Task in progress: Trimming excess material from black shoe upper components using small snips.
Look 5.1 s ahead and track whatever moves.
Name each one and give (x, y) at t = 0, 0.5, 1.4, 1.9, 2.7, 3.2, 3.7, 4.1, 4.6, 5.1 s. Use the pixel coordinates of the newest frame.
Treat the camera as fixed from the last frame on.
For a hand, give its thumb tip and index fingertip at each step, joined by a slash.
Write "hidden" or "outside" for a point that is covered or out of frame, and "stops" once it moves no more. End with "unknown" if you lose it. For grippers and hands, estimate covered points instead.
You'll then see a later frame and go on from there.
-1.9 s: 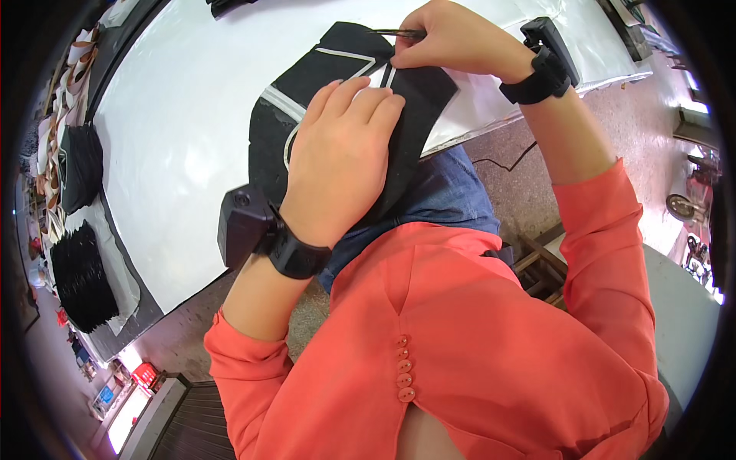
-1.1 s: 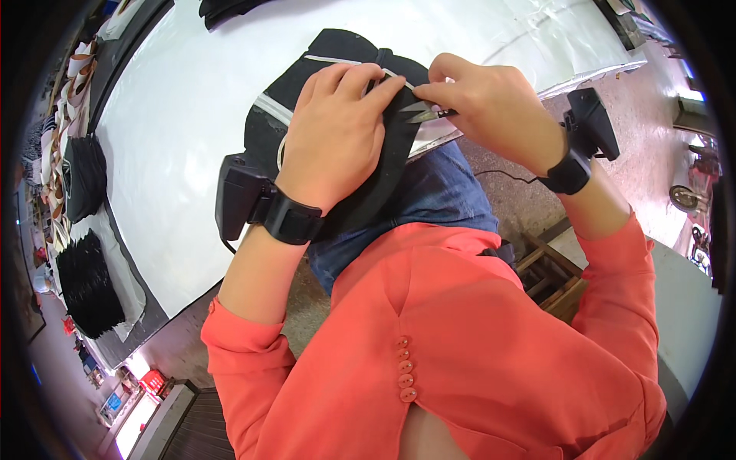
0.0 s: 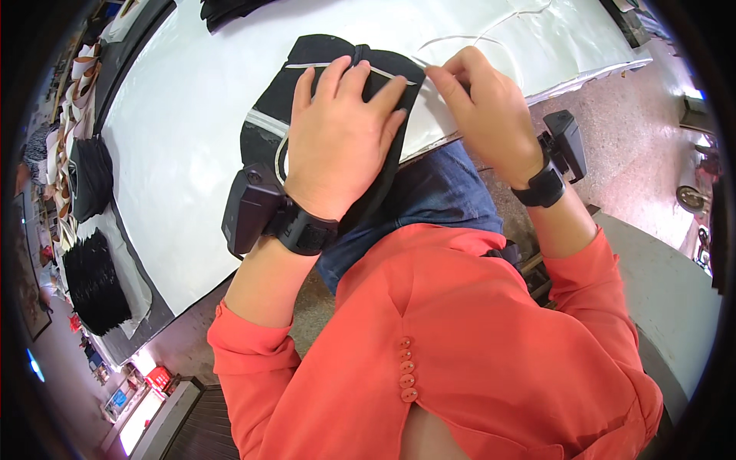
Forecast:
small black thread snips: (462, 84) (429, 99) (378, 131) (377, 130) (369, 143) (359, 147) (371, 136) outside (448, 21) (294, 41)
black shoe upper: (389, 152) (366, 147) (209, 150) (176, 180) stops
black shoe upper: hidden hidden hidden hidden hidden outside hidden (396, 105) (403, 114) (446, 109)
thin white tape strand: (425, 66) (478, 38) (478, 38) (478, 38) (478, 38) (478, 38) (478, 38) (478, 38) (448, 42) (288, 64)
left hand: (388, 109)/(393, 74) (296, 117)/(279, 70) (158, 208)/(162, 201) (143, 238)/(139, 233) outside outside unknown
right hand: (425, 74)/(451, 77) (400, 107)/(414, 93) (369, 144)/(370, 130) (369, 141)/(371, 131) (365, 150)/(362, 140) (365, 156)/(353, 142) (363, 144)/(362, 131) outside/(474, 17) (456, 33)/(455, 23) (312, 56)/(316, 50)

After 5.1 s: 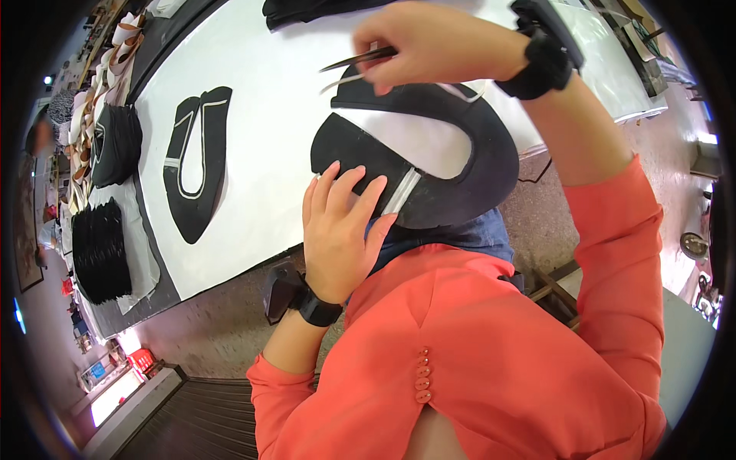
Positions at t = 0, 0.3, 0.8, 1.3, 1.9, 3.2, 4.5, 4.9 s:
small black thread snips: (362, 58) (274, 103) (341, 124) (340, 130) (339, 98) (409, 190) (434, 147) (443, 126)
black shoe upper: (483, 144) (449, 189) (439, 193) (438, 195) (438, 192) (467, 112) (426, 72) (422, 72)
thin white tape strand: (357, 78) (269, 140) (346, 157) (349, 158) (351, 139) (399, 154) (427, 147) (423, 144)
left hand: (384, 215)/(380, 180) (383, 212)/(379, 175) (352, 202)/(336, 173) (350, 203)/(349, 169) (347, 192)/(347, 167) (344, 166)/(355, 141) (401, 193)/(402, 164) (399, 188)/(402, 163)
right hand: (378, 75)/(379, 70) (292, 132)/(302, 129) (354, 143)/(363, 135) (355, 145)/(359, 136) (354, 115)/(360, 104) (421, 179)/(408, 164) (436, 156)/(446, 145) (439, 143)/(452, 142)

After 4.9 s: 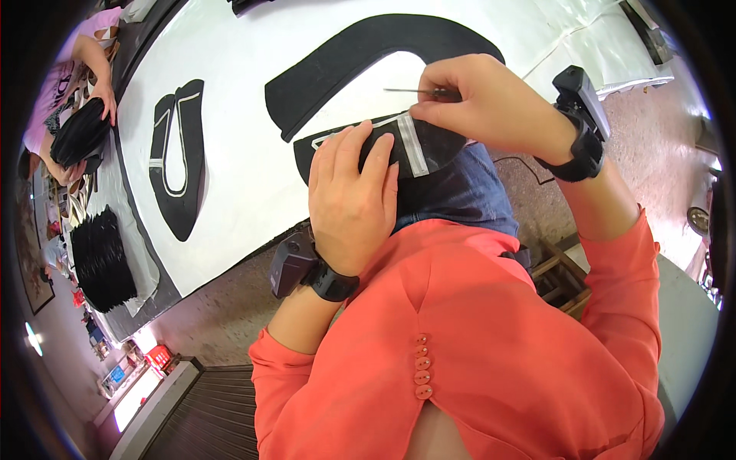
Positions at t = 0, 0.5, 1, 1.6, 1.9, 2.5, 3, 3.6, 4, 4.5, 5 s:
small black thread snips: (428, 92) (425, 89) (442, 83) (445, 86) (440, 76) (436, 62) (432, 81) (431, 97) (436, 81) (439, 89) (432, 74)
black shoe upper: (397, 34) (395, 32) (393, 33) (394, 33) (394, 33) (394, 32) (394, 38) (405, 45) (404, 45) (413, 50) (409, 49)
thin white tape strand: (406, 114) (410, 115) (424, 112) (433, 111) (431, 108) (440, 98) (429, 111) (425, 124) (434, 115) (432, 120) (432, 114)
left hand: (385, 165)/(386, 137) (398, 161)/(403, 135) (410, 155)/(418, 137) (410, 154)/(429, 134) (410, 153)/(433, 132) (431, 137)/(445, 119) (410, 151)/(435, 133) (404, 162)/(423, 146) (410, 155)/(432, 139) (404, 165)/(416, 150) (413, 157)/(428, 141)
right hand: (424, 112)/(440, 110) (428, 107)/(444, 109) (444, 108)/(455, 105) (450, 107)/(461, 101) (448, 99)/(458, 93) (450, 88)/(462, 81) (444, 104)/(457, 96) (442, 115)/(451, 106) (446, 101)/(458, 89) (446, 115)/(458, 107) (444, 102)/(459, 91)

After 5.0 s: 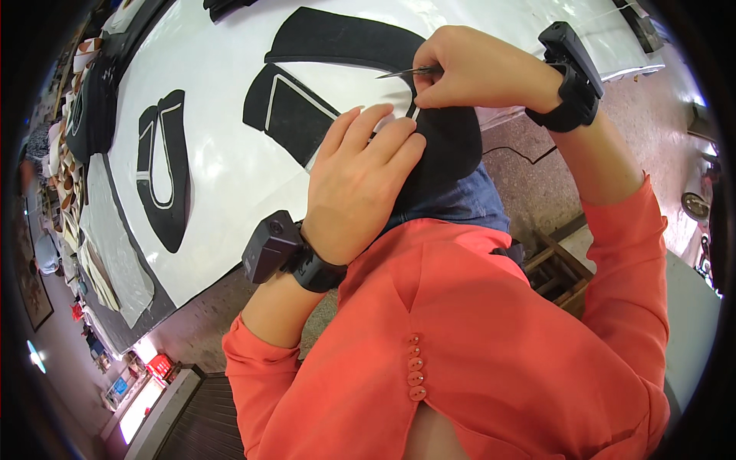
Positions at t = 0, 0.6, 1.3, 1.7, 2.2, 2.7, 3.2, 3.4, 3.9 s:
small black thread snips: (414, 71) (406, 65) (404, 104) (406, 92) (400, 81) (410, 92) (400, 77) (403, 92) (398, 73)
black shoe upper: (389, 47) (390, 42) (413, 47) (410, 43) (431, 125) (430, 139) (425, 131) (422, 144) (427, 130)
thin white tape strand: (415, 113) (420, 94) (396, 130) (404, 125) (407, 113) (408, 124) (402, 120) (400, 126) (403, 118)
left hand: (397, 158)/(411, 141) (395, 156)/(418, 136) (378, 175)/(393, 156) (379, 169)/(399, 153) (383, 163)/(410, 143) (382, 168)/(403, 152) (382, 169)/(404, 151) (377, 172)/(395, 156) (385, 170)/(403, 151)
right hand: (427, 99)/(442, 88) (426, 87)/(433, 77) (412, 122)/(427, 117) (418, 115)/(432, 104) (418, 104)/(427, 92) (418, 116)/(432, 103) (413, 109)/(429, 96) (414, 117)/(430, 111) (412, 101)/(424, 86)

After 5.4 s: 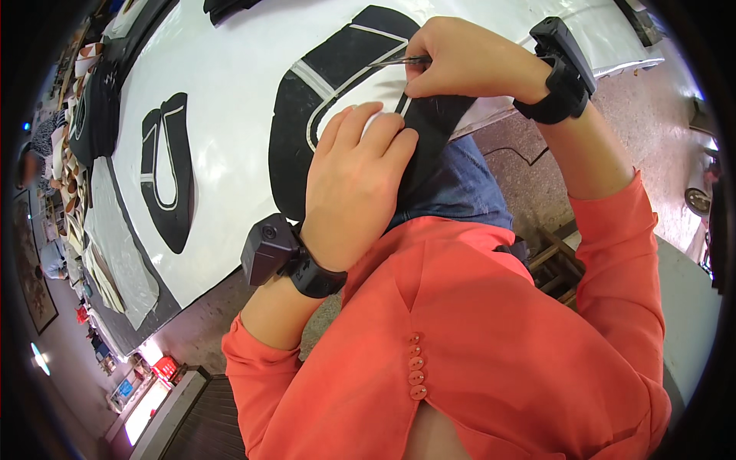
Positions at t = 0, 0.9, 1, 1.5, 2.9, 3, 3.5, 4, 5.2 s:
small black thread snips: (406, 61) (418, 28) (416, 28) (418, 29) (497, 98) (492, 95) (447, 113) (398, 136) (402, 110)
black shoe upper: (428, 127) (450, 115) (452, 115) (460, 115) (462, 126) (461, 127) (455, 145) (368, 187) (139, 124)
thin white tape strand: (406, 105) (416, 69) (416, 66) (414, 58) (471, 87) (471, 87) (464, 55) (514, 33) (514, 33)
left hand: (386, 154)/(405, 138) (404, 117)/(418, 103) (407, 114)/(419, 100) (412, 102)/(428, 82) (410, 100)/(443, 74) (410, 100)/(443, 75) (404, 115)/(447, 87) (252, 186)/(255, 162) (128, 106)/(119, 79)
right hand: (415, 87)/(433, 76) (428, 51)/(439, 47) (428, 52)/(439, 48) (429, 54)/(439, 53) (482, 103)/(511, 99) (478, 100)/(506, 97) (479, 61)/(487, 73) (403, 155)/(401, 130) (391, 119)/(388, 107)

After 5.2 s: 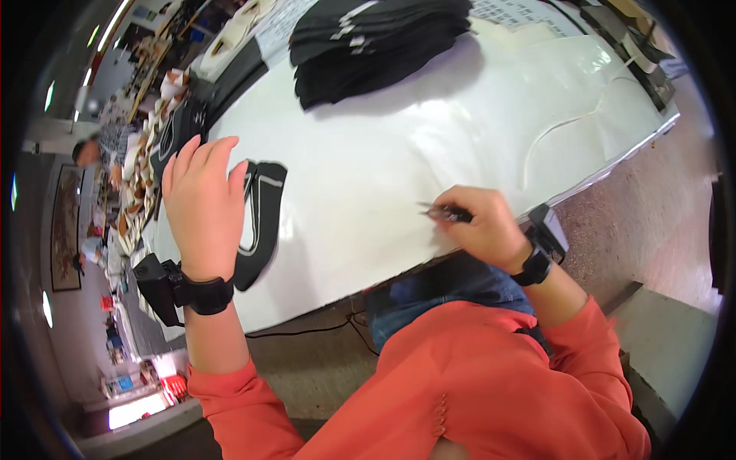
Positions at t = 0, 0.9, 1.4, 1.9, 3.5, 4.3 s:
small black thread snips: (446, 213) (430, 224) (463, 204) (528, 130) (380, 183) (400, 177)
black shoe upper: (385, 17) outside (429, 94) (458, 214) (466, 251) (468, 251)
thin white tape strand: (546, 132) (546, 132) (546, 132) (527, 150) (389, 212) (396, 183)
left hand: (236, 166)/(230, 140) (391, 10)/(385, 4) (335, 147)/(351, 134) (376, 276)/(381, 251) (395, 261)/(384, 234) (388, 229)/(395, 213)
right hand: (437, 220)/(436, 209) (431, 232)/(429, 219) (442, 203)/(444, 200) (536, 143)/(534, 133) (392, 196)/(397, 188) (412, 180)/(411, 174)

